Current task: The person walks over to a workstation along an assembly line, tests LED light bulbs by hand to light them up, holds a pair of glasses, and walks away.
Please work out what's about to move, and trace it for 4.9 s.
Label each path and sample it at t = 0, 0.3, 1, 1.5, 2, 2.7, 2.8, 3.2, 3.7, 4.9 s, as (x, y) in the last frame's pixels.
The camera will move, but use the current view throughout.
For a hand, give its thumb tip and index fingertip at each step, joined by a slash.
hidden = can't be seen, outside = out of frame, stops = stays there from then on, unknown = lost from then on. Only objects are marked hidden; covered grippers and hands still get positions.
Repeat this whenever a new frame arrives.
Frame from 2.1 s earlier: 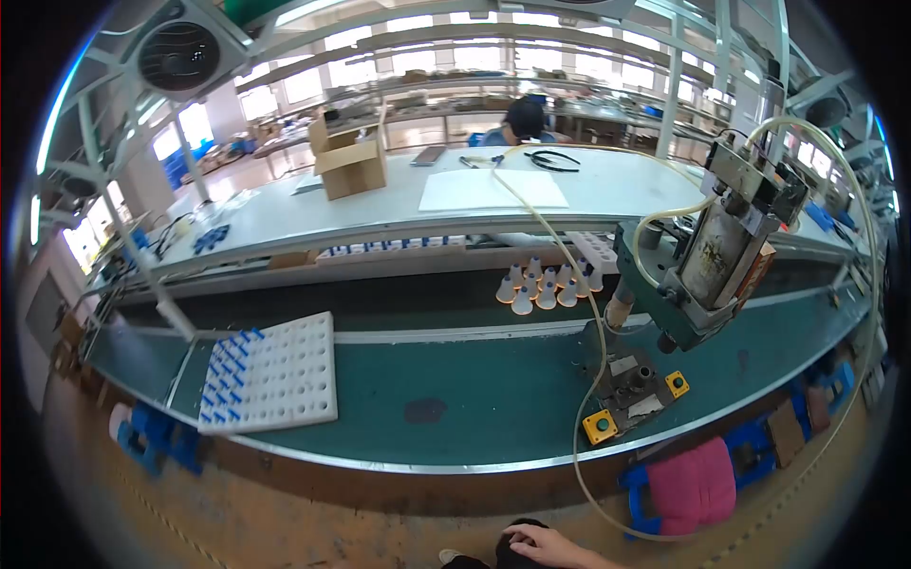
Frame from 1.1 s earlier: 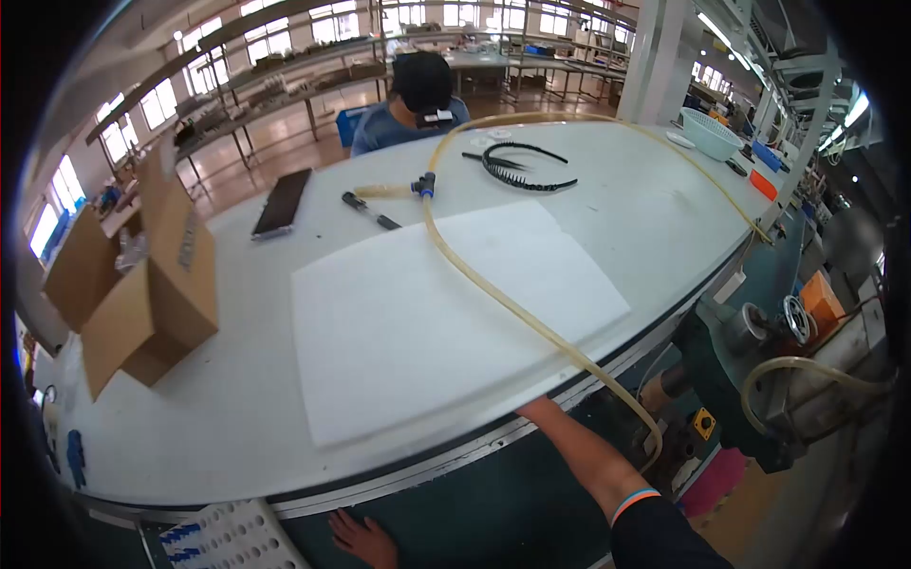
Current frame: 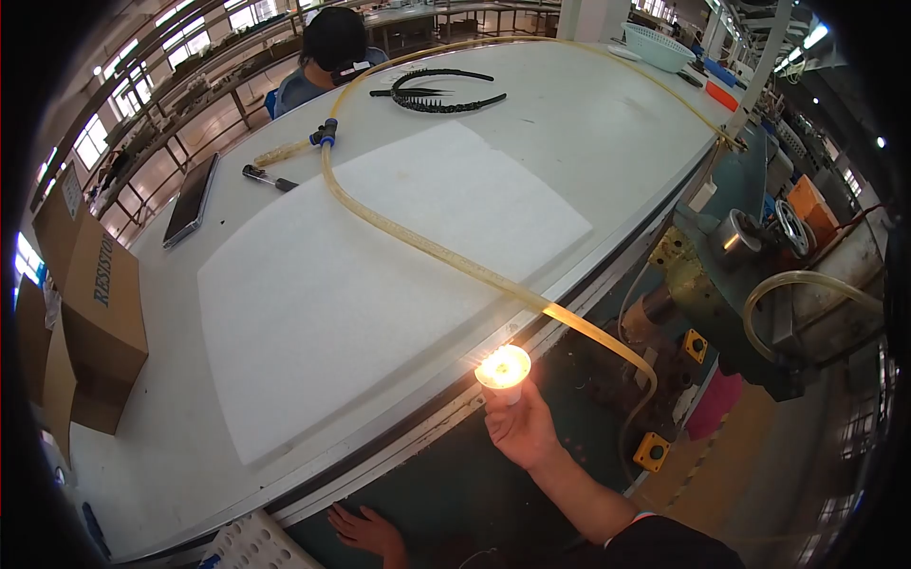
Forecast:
white LED bulb with blue base: (504, 374) (512, 387) (501, 388) (496, 408) (483, 412) (489, 393) (488, 394) (481, 394) (488, 393) (498, 392)
right hand: (523, 376)/(500, 373) (512, 390)/(498, 399) (524, 389)/(493, 392) (529, 401)/(496, 383) (515, 408)/(488, 387) (509, 404)/(497, 393) (506, 404)/(495, 393) (499, 406)/(493, 389) (510, 405)/(488, 389) (519, 402)/(494, 390)

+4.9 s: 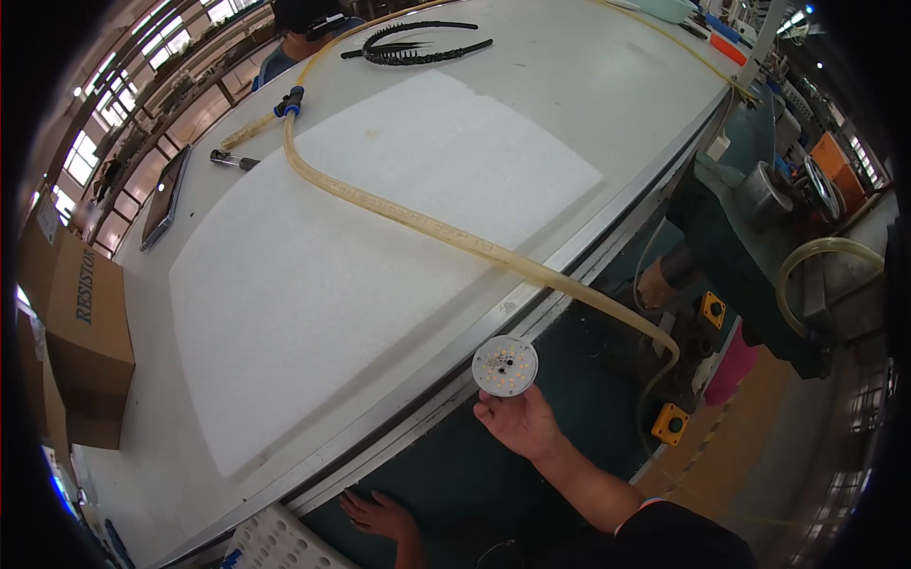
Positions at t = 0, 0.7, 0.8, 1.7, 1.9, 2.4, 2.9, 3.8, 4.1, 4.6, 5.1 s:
white LED bulb with blue base: (505, 368) (510, 356) (510, 358) (533, 390) (539, 393) (535, 385) (536, 381) (530, 371) (531, 373) (535, 370) (538, 398)
right hand: (528, 380)/(500, 367) (530, 368)/(509, 362) (531, 368)/(510, 362) (566, 399)/(524, 364) (572, 407)/(530, 364) (563, 388)/(521, 362) (558, 386)/(525, 359) (533, 399)/(520, 364) (557, 388)/(529, 365) (563, 388)/(534, 362) (536, 447)/(515, 373)

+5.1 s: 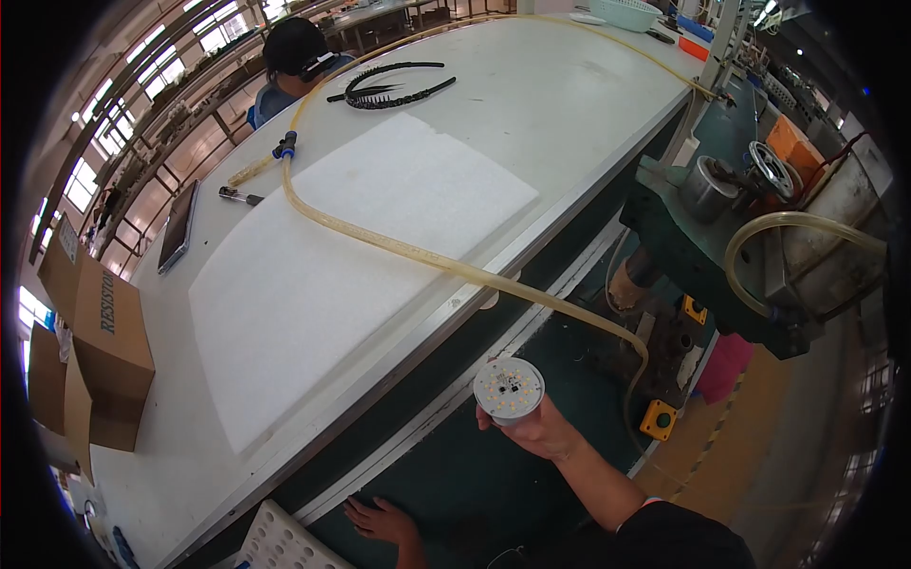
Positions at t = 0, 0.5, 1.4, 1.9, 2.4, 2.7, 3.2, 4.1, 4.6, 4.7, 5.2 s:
white LED bulb with blue base: (510, 391) (492, 418) (492, 404) (511, 419) (525, 423) (525, 424) (521, 426) stops
right hand: (509, 435)/(490, 371) (481, 459)/(494, 374) (478, 438)/(500, 375) (507, 430)/(520, 392) (516, 439)/(538, 397) (519, 438)/(537, 399) (513, 441)/(530, 402) stops

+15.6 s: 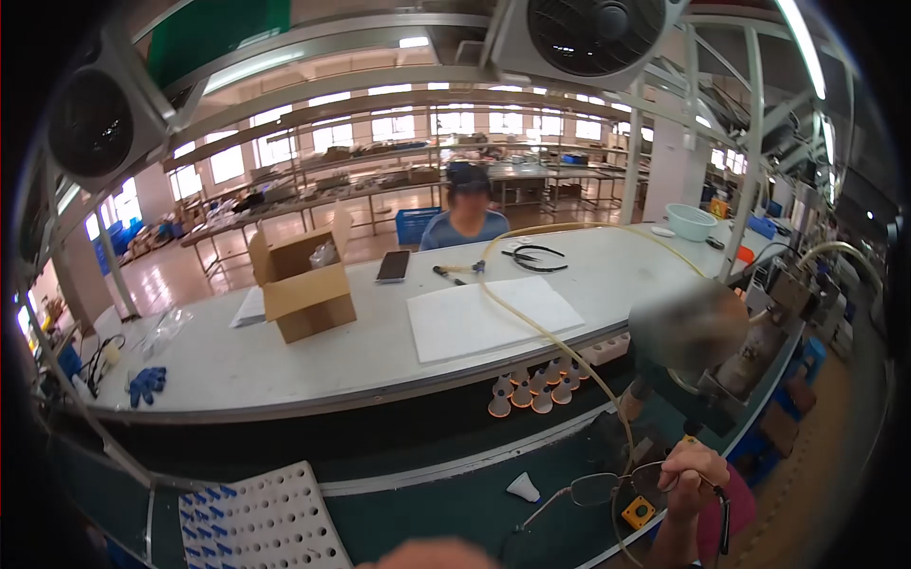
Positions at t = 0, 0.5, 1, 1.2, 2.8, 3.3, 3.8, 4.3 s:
white LED bulb with blue base: (522, 488) (522, 488) (522, 488) (522, 488) (522, 488) (534, 483) (550, 476) (526, 495)

